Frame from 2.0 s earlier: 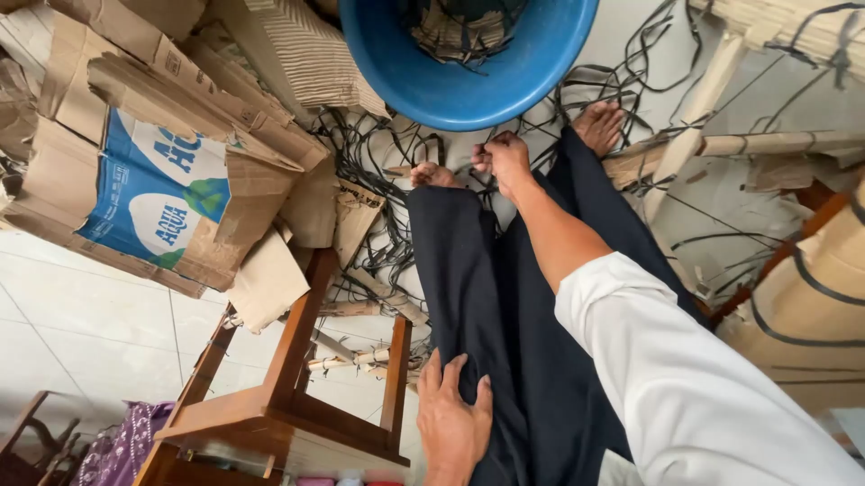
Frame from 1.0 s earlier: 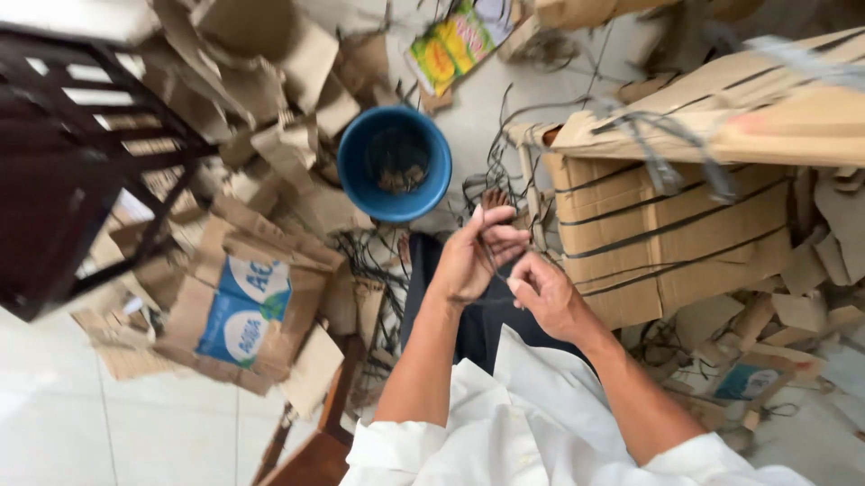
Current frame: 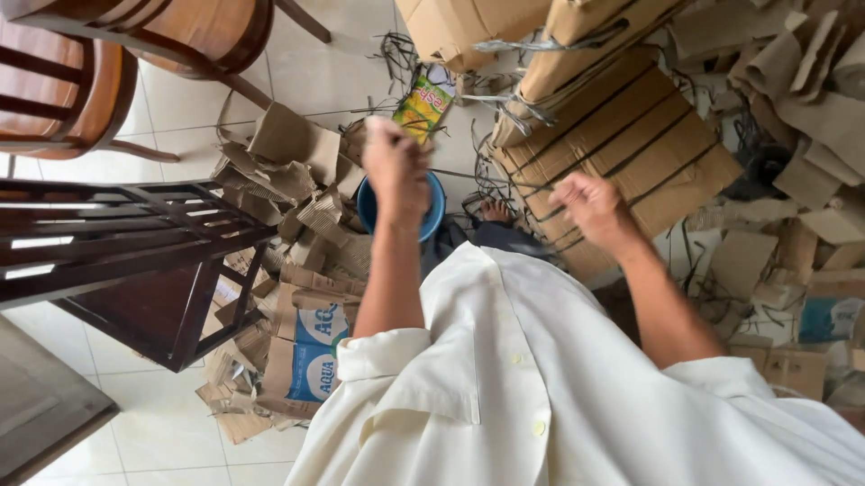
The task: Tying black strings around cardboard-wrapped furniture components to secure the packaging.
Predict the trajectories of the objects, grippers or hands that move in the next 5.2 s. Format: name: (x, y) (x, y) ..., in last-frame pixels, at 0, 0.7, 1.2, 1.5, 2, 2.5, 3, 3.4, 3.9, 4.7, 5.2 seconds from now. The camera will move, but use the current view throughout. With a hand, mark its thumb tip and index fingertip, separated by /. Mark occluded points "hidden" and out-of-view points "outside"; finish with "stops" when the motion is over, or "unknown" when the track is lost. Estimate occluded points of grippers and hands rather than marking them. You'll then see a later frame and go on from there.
black plastic string: (487, 181) (566, 149) (559, 178) (570, 169) (553, 145) (559, 147) (544, 157) (537, 149) (540, 153) stops
left hand: (381, 122)/(398, 135) (453, 145)/(453, 128) (556, 174)/(527, 183) (549, 173)/(534, 180) (561, 153)/(543, 174) (556, 144)/(558, 152) (549, 161)/(539, 169) (541, 155)/(537, 162) (539, 154)/(543, 157) (549, 155)/(550, 158) (547, 152)/(550, 158)
right hand: (556, 184)/(548, 201) (635, 151)/(622, 165) (575, 170)/(582, 191) (600, 159)/(605, 174) (562, 169)/(554, 161) (561, 150)/(554, 161) (541, 154)/(544, 160) (547, 155)/(549, 126) (548, 154)/(540, 144) (555, 150)/(556, 144) (550, 141)/(544, 141)

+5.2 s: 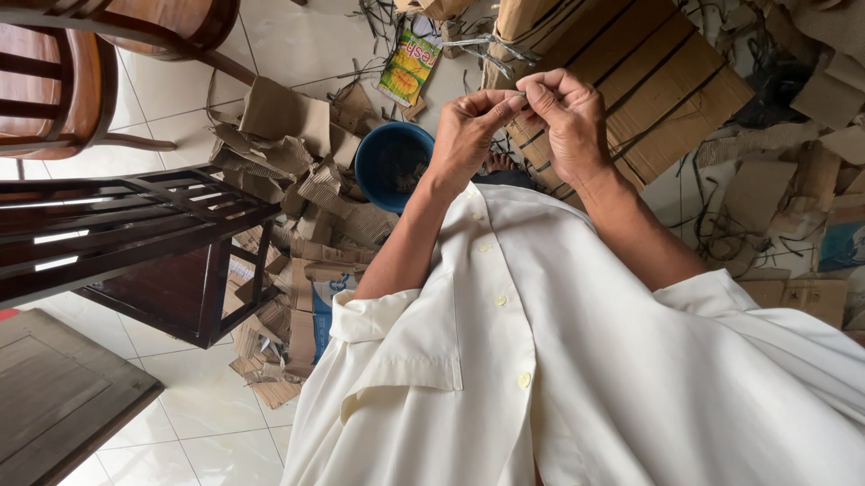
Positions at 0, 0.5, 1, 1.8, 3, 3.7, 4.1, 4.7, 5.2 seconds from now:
black plastic string: (522, 94) (521, 100) (510, 118) (565, 147) (511, 4) outside outside outside outside
left hand: (523, 98)/(528, 103) (514, 105)/(512, 112) (508, 117)/(504, 127) (527, 139)/(520, 151) (477, 58)/(497, 73) outside outside (459, 2)/outside outside
right hand: (527, 86)/(521, 86) (534, 84)/(523, 79) (514, 115)/(515, 122) (609, 142)/(595, 165) outside outside outside outside outside

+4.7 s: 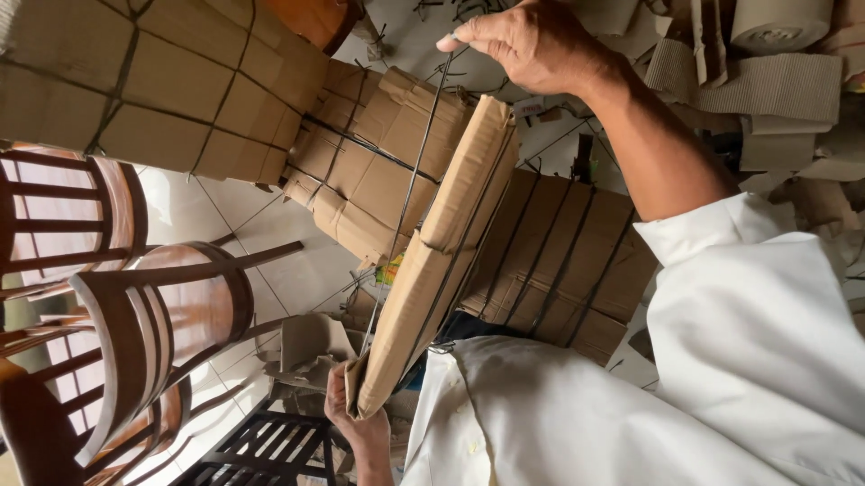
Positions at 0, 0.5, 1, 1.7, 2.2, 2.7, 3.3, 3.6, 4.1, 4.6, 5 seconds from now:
black plastic string: (412, 182) (471, 206) (448, 296) (425, 370) (399, 394) (394, 415) (404, 409) (401, 402) (405, 413) (407, 387) (406, 391)
left hand: (364, 375)/(362, 369) (361, 372)/(362, 364) (380, 373)/(372, 353) (380, 381)/(398, 389) (394, 397)/(407, 406) (406, 421)/(416, 432) (401, 447)/(406, 451) (374, 448)/(376, 451) (400, 474)/(405, 461) (398, 397)/(404, 387) (393, 398)/(398, 401)
right hand: (466, 41)/(446, 39) (567, 44)/(530, 36) (554, 255)/(524, 221) (465, 347)/(455, 340) (417, 397)/(412, 398) (388, 411)/(392, 427) (395, 399)/(399, 406) (399, 394)/(397, 402) (405, 402)/(401, 410) (407, 391)/(410, 407) (403, 394)/(409, 413)

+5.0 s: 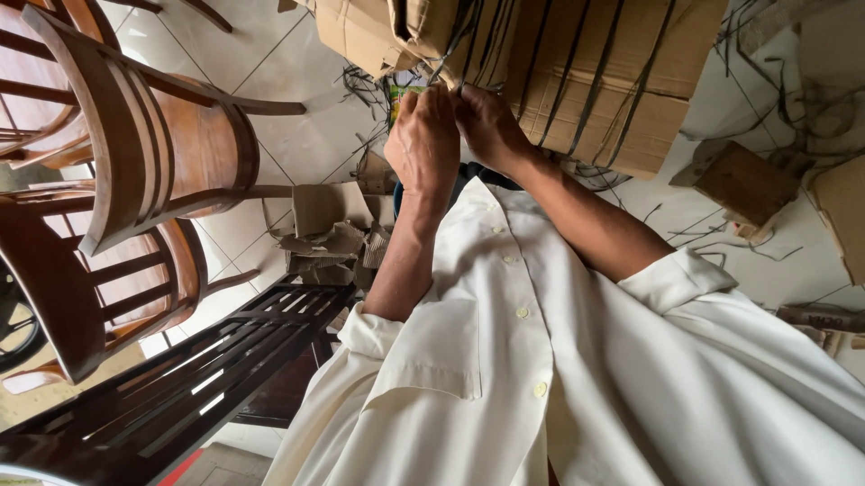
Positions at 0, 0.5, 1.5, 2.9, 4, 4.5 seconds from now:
black plastic string: (454, 88) (465, 93) (486, 99) (479, 88) (471, 89) (470, 75)
left hand: (439, 90)/(443, 109) (445, 86)/(454, 113) (479, 78)/(483, 96) (466, 82)/(473, 105) (468, 88)/(477, 98) (470, 87)/(470, 92)
right hand: (450, 98)/(458, 122) (466, 105)/(469, 124) (486, 123)/(471, 108) (506, 76)/(494, 58) (483, 80)/(475, 97) (492, 46)/(480, 42)

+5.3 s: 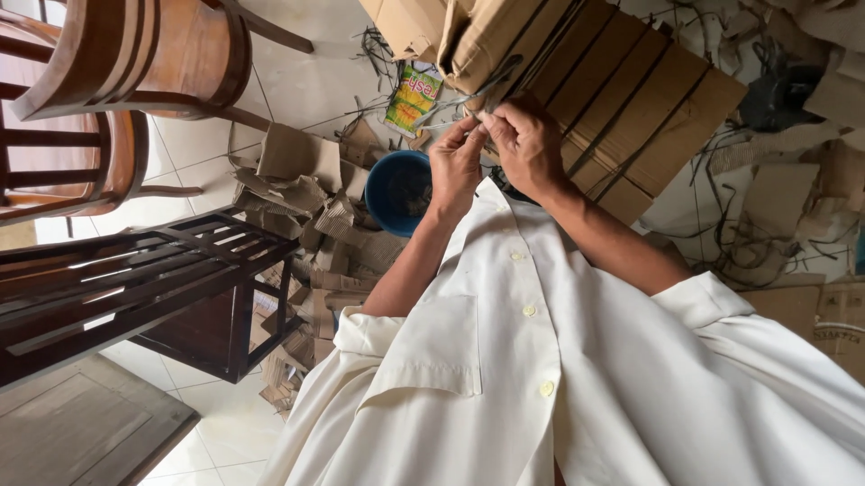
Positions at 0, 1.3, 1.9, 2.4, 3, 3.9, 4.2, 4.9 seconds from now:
left hand: (485, 122)/(485, 112) (466, 116)/(473, 129) (456, 128)/(454, 140) (464, 128)/(465, 138) (484, 134)/(481, 133) (474, 123)/(477, 135) (477, 127)/(476, 137) (475, 131)/(476, 139)
right hand: (486, 112)/(491, 124) (479, 132)/(491, 147) (486, 114)/(489, 125) (513, 116)/(501, 139) (496, 150)/(474, 117) (478, 135)/(486, 152) (490, 128)/(485, 126) (490, 123)/(485, 126)

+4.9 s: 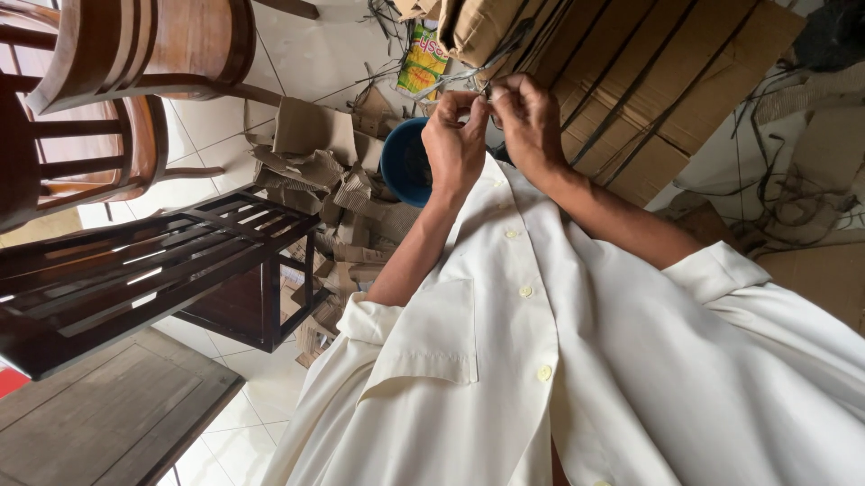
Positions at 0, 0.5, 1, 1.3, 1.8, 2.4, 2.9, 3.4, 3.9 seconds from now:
black plastic string: (487, 90) (483, 84) (501, 83) (502, 77) (514, 82) (501, 95) (496, 90) (482, 120) (506, 115)
left hand: (480, 98)/(482, 107) (475, 96)/(474, 106) (499, 109)/(503, 108) (487, 124)/(487, 127) (480, 151)/(481, 154) (459, 98)/(467, 108) (453, 94)/(456, 110) (467, 82)/(472, 98) (473, 77)/(477, 113)
right hand: (497, 89)/(491, 92) (499, 88)/(492, 99) (518, 80)/(513, 100) (543, 71)/(538, 86) (568, 84)/(563, 101) (533, 56)/(528, 76) (543, 69)/(534, 85) (479, 166)/(495, 181) (545, 140)/(540, 160)

